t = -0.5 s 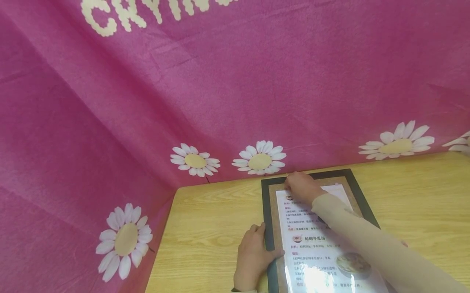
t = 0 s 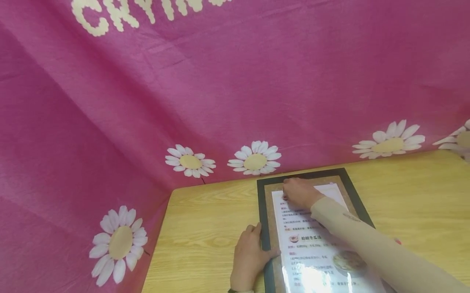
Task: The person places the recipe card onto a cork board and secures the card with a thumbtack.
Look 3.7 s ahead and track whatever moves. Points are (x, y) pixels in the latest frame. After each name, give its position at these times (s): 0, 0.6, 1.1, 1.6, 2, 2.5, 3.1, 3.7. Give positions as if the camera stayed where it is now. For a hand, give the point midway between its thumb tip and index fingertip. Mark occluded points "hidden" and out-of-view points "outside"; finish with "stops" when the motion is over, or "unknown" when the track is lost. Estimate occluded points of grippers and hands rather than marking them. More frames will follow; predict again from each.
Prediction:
right hand: (288, 195) (287, 195) (335, 197) unknown

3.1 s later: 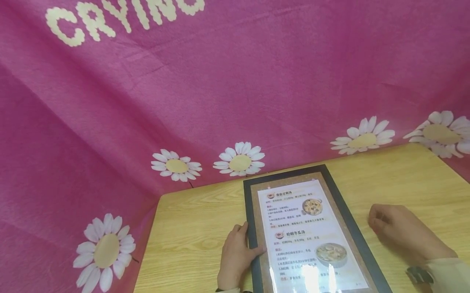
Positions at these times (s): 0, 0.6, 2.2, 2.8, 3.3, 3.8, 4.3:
right hand: (367, 220) (363, 218) (352, 286) (356, 285) (354, 275) (356, 269) (379, 225)

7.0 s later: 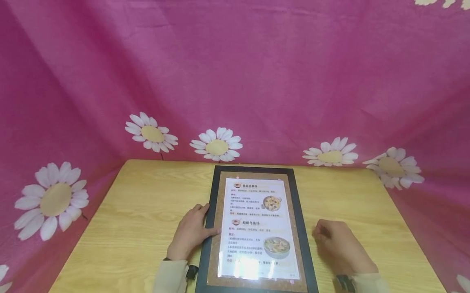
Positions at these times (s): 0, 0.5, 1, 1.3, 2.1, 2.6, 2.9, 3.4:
pink thumbtack: hidden (295, 229) (266, 234) (248, 245) (229, 273) stops
right hand: (314, 231) (294, 226) (267, 235) (250, 249) (235, 274) (236, 275) (238, 273) (239, 271)

